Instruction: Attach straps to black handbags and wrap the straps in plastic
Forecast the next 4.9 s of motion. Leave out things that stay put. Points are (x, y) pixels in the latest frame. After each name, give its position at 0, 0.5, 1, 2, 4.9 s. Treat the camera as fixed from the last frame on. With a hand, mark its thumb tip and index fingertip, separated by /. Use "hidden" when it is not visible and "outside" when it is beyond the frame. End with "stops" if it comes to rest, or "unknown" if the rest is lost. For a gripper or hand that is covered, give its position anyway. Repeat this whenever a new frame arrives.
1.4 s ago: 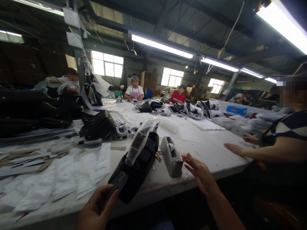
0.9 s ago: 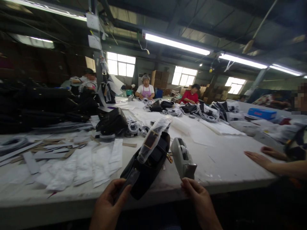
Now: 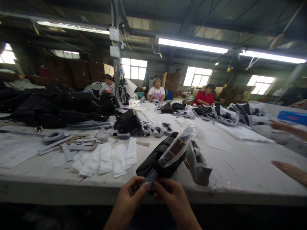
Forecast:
black handbag with plastic-wrapped handle: (162, 160) (163, 161) (162, 161) (158, 165) (164, 154)
left hand: (149, 183)/(148, 184) (151, 185)/(150, 197) (152, 186)/(151, 200) (144, 177)/(152, 195) (134, 152)/(133, 156)
right hand: (154, 182)/(151, 185) (150, 182)/(148, 180) (148, 183)/(147, 184) (198, 129)/(182, 131) (151, 176)/(143, 178)

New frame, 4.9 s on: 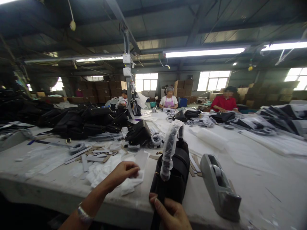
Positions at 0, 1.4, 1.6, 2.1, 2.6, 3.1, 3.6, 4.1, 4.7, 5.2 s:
black handbag with plastic-wrapped handle: (173, 171) (170, 177) (170, 177) (170, 177) (170, 178) (169, 179) (169, 180) (165, 182) (166, 183) (168, 177)
translucent plastic sleeve: (133, 181) (125, 175) (127, 175) (113, 179) (126, 217) outside outside outside outside outside
left hand: (140, 166)/(140, 171) (126, 162)/(126, 162) (125, 162)/(125, 162) (114, 175)/(115, 175) (130, 208)/(131, 215) outside outside outside outside (154, 210)/(157, 211)
right hand: (155, 200)/(148, 199) (134, 177)/(139, 170) (136, 174)/(136, 170) (129, 176)/(136, 168) outside outside (152, 216)/(155, 227) (150, 215)/outside (149, 221)/outside (166, 207)/(162, 215)

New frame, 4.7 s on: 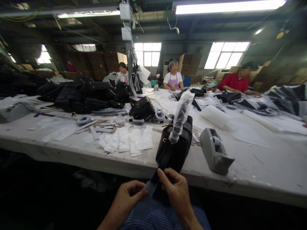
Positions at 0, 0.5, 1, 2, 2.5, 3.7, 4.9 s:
black handbag with plastic-wrapped handle: (175, 146) (176, 143) (176, 138) (174, 139) (173, 142) (175, 143) (175, 139)
translucent plastic sleeve: (144, 201) (158, 180) (160, 162) (165, 154) (163, 162) (164, 156) (161, 160)
left hand: (150, 190)/(149, 190) (163, 165)/(164, 166) (163, 147)/(164, 148) (160, 161)/(167, 154) (157, 180)/(164, 173) (165, 161)/(164, 158) (165, 162)/(165, 158)
right hand: (159, 171)/(163, 184) (172, 163)/(168, 169) (167, 148)/(165, 151) (170, 147)/(169, 162) (168, 148)/(172, 162) (240, 148)/(229, 150) (164, 151)/(165, 158)

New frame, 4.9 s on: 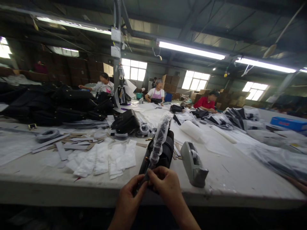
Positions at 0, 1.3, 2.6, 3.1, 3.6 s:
black handbag with plastic-wrapped handle: (158, 155) (157, 157) hidden (154, 150) (155, 136)
translucent plastic sleeve: (144, 180) (149, 181) hidden (155, 157) hidden
left hand: (148, 182)/(149, 176) (151, 182)/(147, 198) unknown
right hand: (148, 169)/(148, 177) (147, 176)/(145, 184) (174, 147)/(170, 142) (174, 92)/(170, 100) (171, 74)/(175, 94)

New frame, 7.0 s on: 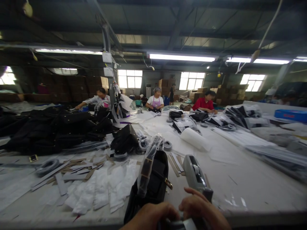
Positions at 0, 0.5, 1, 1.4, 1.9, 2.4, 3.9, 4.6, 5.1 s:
black handbag with plastic-wrapped handle: (150, 182) (150, 182) (148, 193) (149, 191) (150, 191) (150, 193) (152, 182) stops
coiled strap wrapped in plastic: (183, 225) (174, 181) (156, 148) (155, 148) (156, 149) (154, 150) (153, 148) stops
thin cardboard strip: hidden hidden hidden hidden hidden hidden (168, 161) (170, 169) (170, 170)
left hand: outside/(180, 225) (172, 199)/(170, 190) (148, 152)/(148, 151) (151, 155)/(149, 150) (153, 155)/(150, 153) (154, 157)/(151, 152) (150, 156)/(144, 151) stops
right hand: outside/(186, 212) (174, 192)/(169, 188) (155, 154)/(154, 162) (154, 150)/(152, 158) (155, 152)/(149, 149) (161, 149)/(155, 151) (172, 167)/(173, 167) (173, 171)/(175, 170) (174, 175)/(175, 173)

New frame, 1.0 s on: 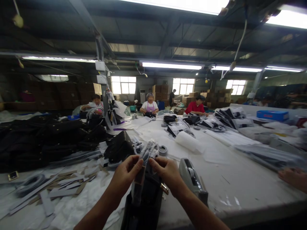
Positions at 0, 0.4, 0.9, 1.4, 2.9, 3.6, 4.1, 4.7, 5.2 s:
black handbag with plastic-wrapped handle: (144, 201) (145, 198) (146, 198) (146, 201) (148, 189) stops
thin cardboard strip: hidden hidden hidden hidden (164, 166) (166, 174) (167, 175) (166, 175) (168, 169)
left hand: (143, 158)/(143, 157) (146, 160)/(144, 156) (148, 161)/(145, 158) (149, 163)/(146, 158) (145, 162)/(139, 157) (146, 162)/(139, 157) (145, 162)/(138, 157) stops
right hand: (150, 159)/(150, 168) (148, 156)/(147, 163) (150, 157)/(144, 155) (155, 154)/(150, 157) (168, 172)/(169, 172) (170, 176)/(171, 175) (170, 180)/(172, 178) (170, 180)/(172, 179) (172, 175)/(174, 177)

